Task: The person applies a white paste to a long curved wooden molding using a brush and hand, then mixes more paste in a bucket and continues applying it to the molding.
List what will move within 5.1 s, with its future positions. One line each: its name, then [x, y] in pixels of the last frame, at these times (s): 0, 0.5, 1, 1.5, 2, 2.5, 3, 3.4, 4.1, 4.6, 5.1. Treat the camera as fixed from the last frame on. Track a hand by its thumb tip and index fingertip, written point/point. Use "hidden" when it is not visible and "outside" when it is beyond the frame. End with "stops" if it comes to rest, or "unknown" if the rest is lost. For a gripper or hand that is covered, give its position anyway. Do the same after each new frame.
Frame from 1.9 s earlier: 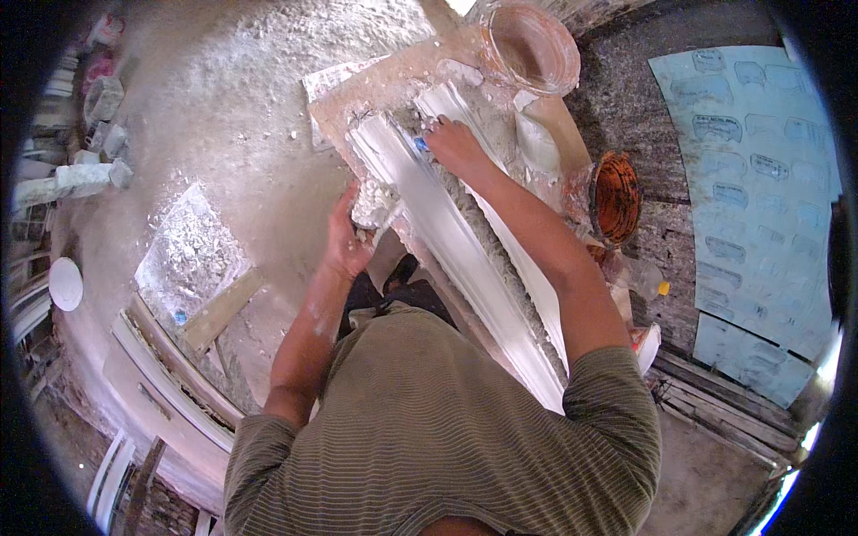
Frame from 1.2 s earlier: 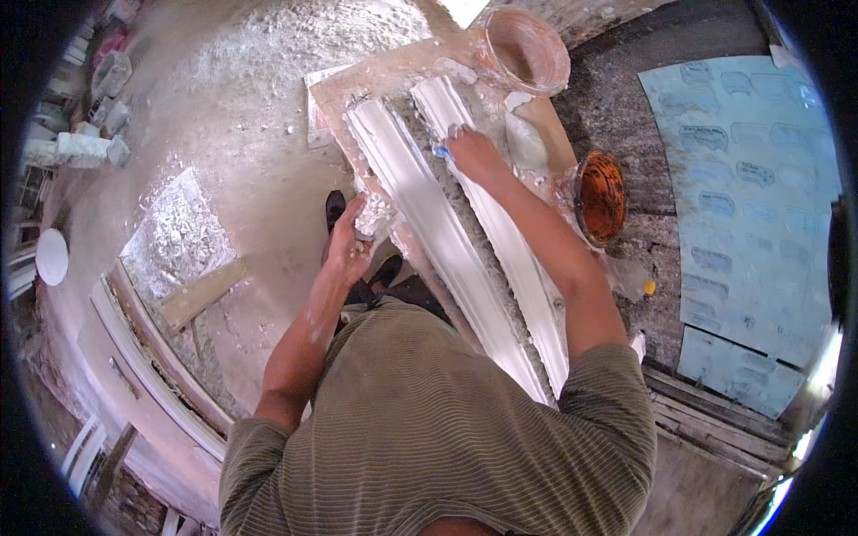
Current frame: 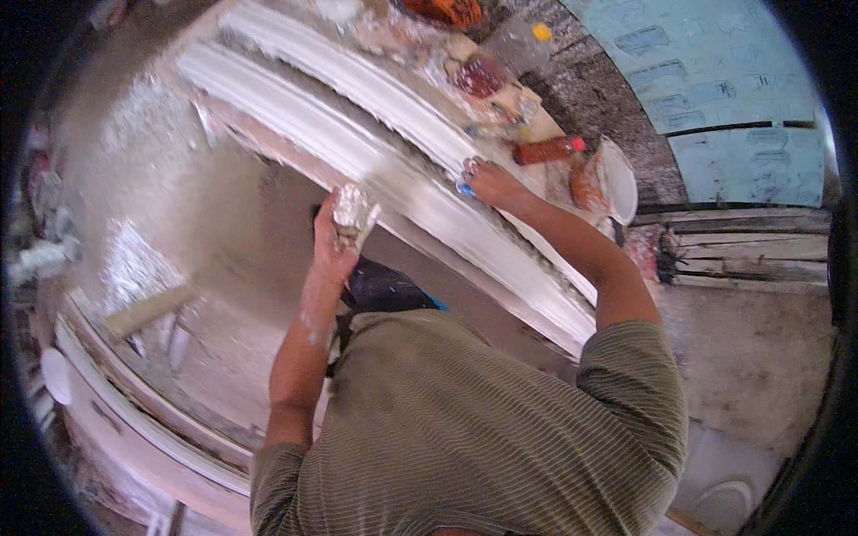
small blue scraper: [465, 188] [480, 241] [452, 180] [522, 246] [585, 301] [607, 329] [630, 349] [622, 363] [623, 349] [633, 358] [638, 363]
lump of white plaster paste: [353, 209] [452, 249] [461, 296] [502, 353] [542, 387] [572, 384] [608, 372] [614, 369] [605, 382] [611, 377] [610, 376]
left hand: [335, 192]/[354, 187] [438, 236]/[458, 228] [440, 296]/[451, 279] [487, 353]/[496, 340] [533, 387]/[541, 379] [567, 383]/[574, 376] [606, 369]/[610, 363] [613, 367]/[618, 359] [601, 381]/[607, 374] [608, 375]/[613, 368] [608, 373]/[612, 366]
right hand: [473, 184]/[472, 177] [485, 244]/[474, 221] [465, 179]/[460, 174] [530, 242]/[529, 239] [589, 298]/[587, 295] [611, 327]/[611, 324] [631, 351]/[630, 346] [624, 363]/[622, 360] [628, 347]/[625, 346] [637, 356]/[632, 353] [643, 366]/[642, 362]

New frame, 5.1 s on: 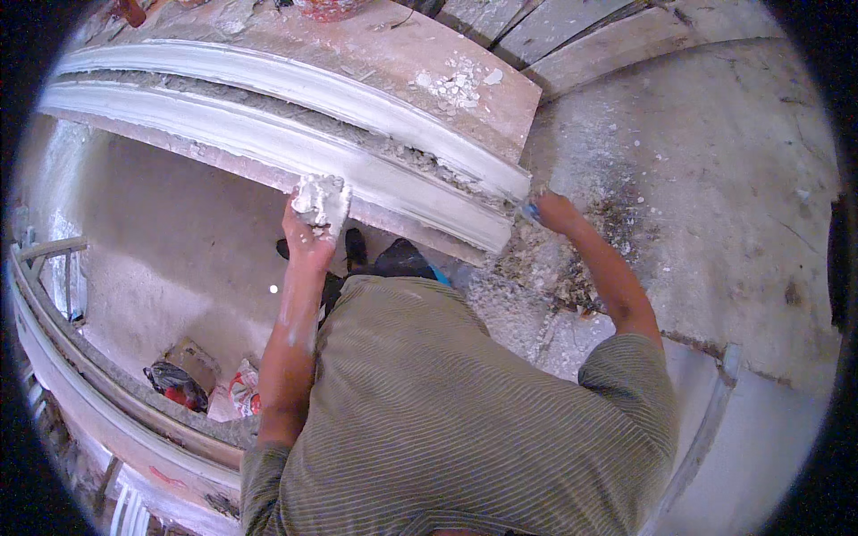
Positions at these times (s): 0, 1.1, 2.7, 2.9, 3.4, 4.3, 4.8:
small blue scraper: [528, 209] [385, 142] hidden hidden hidden hidden hidden
lump of white plaster paste: [322, 201] [219, 179] hidden hidden hidden hidden hidden
left hand: [297, 189]/[316, 175] [194, 166]/[210, 153] unknown
right hand: [542, 214]/[539, 207] [382, 149]/[394, 148] unknown

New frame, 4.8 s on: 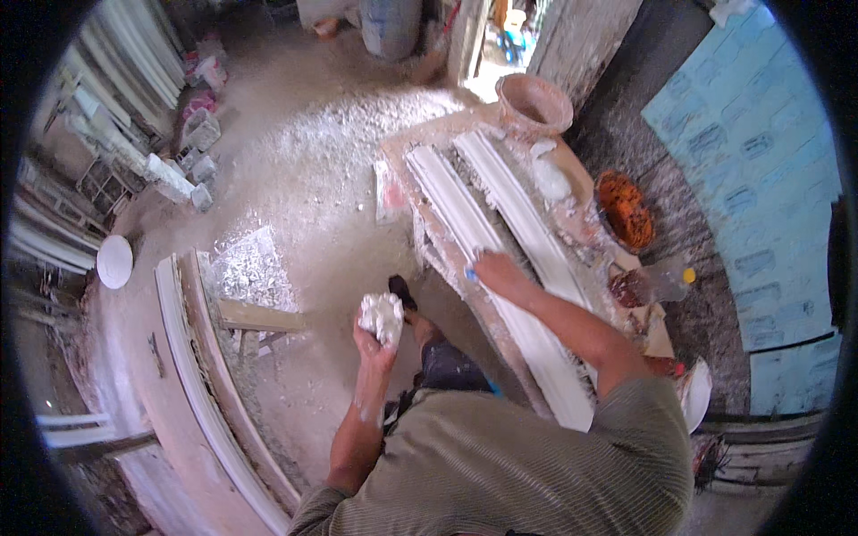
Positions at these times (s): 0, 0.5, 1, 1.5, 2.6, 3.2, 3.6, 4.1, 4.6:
small blue scraper: [472, 272] [525, 369] [565, 447] [605, 503] outside outside outside outside [595, 507]
lump of white plaster paste: [382, 316] [472, 420] [539, 492] outside outside outside outside outside outside
left hand: [363, 308]/[374, 297] [457, 410]/[469, 408] [528, 487]/[540, 482] outside outside outside outside outside outside
right hand: [482, 273]/[485, 273] [533, 370]/[536, 367] [571, 449]/[574, 444] [607, 505]/[610, 501] outside outside outside outside [605, 506]/[599, 502]

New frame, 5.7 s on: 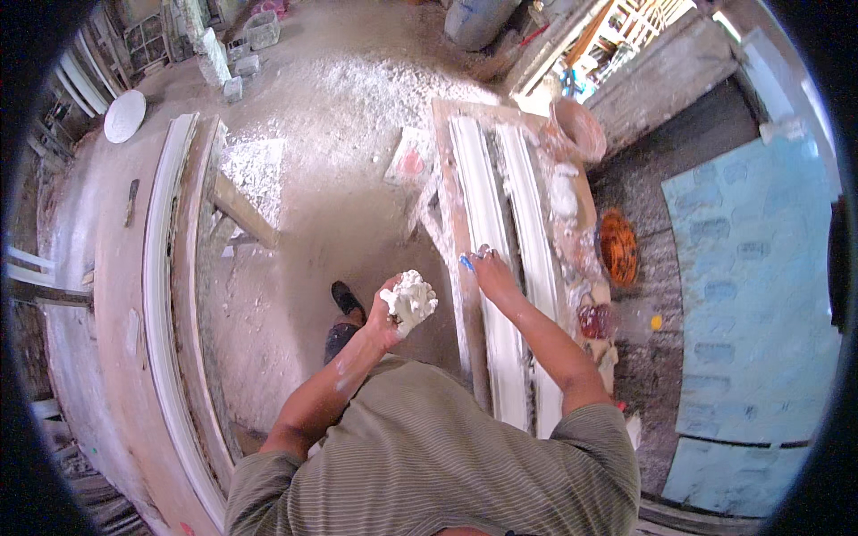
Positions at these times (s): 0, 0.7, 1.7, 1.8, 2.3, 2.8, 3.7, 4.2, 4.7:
small blue scraper: [466, 263] [442, 94] [349, 509] [348, 527] outside hidden hidden hidden hidden
lump of white plaster paste: [410, 299] [279, 197] [378, 504] [378, 524] outside outside hidden hidden hidden
left hand: [402, 275]/[416, 277] [263, 187]/[273, 178] [384, 510]/[368, 513] [377, 521]/[370, 526] outside outside outside outside [407, 523]/[412, 516]
right hand: [482, 266]/[474, 257] [443, 101]/[440, 97] [358, 502]/[350, 521] [361, 521]/[354, 534] outside outside outside outside [475, 499]/[480, 491]

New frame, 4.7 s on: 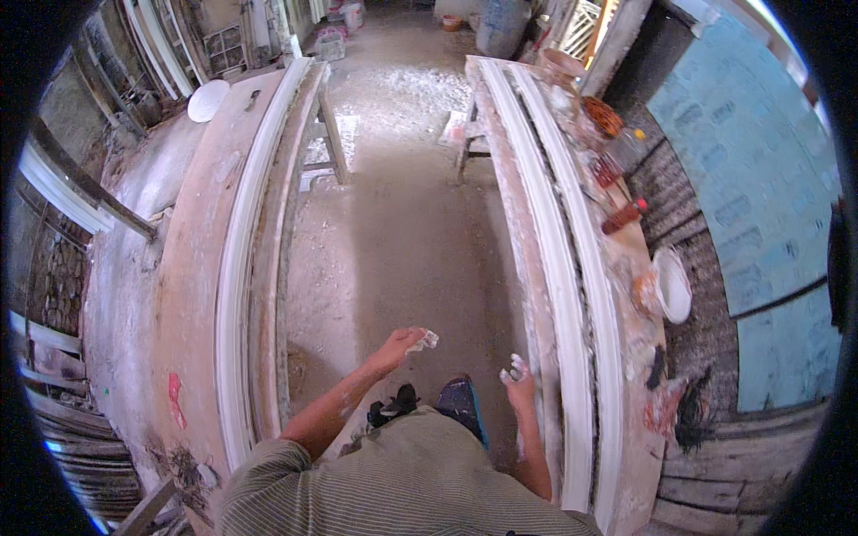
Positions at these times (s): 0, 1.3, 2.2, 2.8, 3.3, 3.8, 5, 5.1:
orange bucket coated white inside: [664, 285] [664, 285] [697, 252] [451, 32] [432, 11] [455, 2] [549, 24] [550, 27]
left hand: [422, 331]/[431, 337] [451, 80]/[453, 88] [476, 83]/[478, 92] [418, 25]/[421, 29] [407, 5]/[406, 8] outside outside outside
right hand: [508, 370]/[513, 360] [615, 297]/[613, 298] [661, 274]/[659, 288] [467, 46]/[468, 51] [446, 18]/[446, 24] [464, 4]/[463, 8] [536, 20]/[535, 22] [535, 23]/[535, 25]

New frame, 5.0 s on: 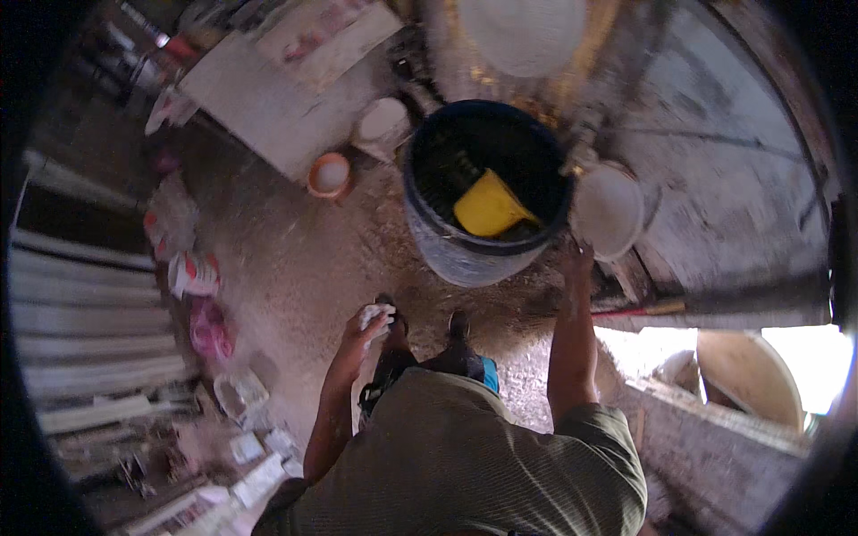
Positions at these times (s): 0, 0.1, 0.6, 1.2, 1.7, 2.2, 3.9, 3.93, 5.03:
orange bucket coated white inside: [606, 210] [606, 212] [616, 226] [619, 241] [577, 165] hidden hidden hidden hidden
left hand: [381, 314]/[387, 309] [379, 305]/[385, 303] [319, 217]/[325, 217] [298, 173]/[302, 173] [314, 151]/[318, 158] [321, 184]/[320, 183] [338, 175]/[347, 178] [337, 176]/[346, 179] [308, 162]/[308, 160]
right hand: [582, 242]/[575, 237] [580, 245]/[575, 239] [584, 238]/[588, 246] [602, 258]/[591, 255] [596, 212]/[612, 223] [326, 177]/[331, 174] [343, 186]/[345, 185] [343, 186]/[345, 184] [329, 137]/[332, 130]

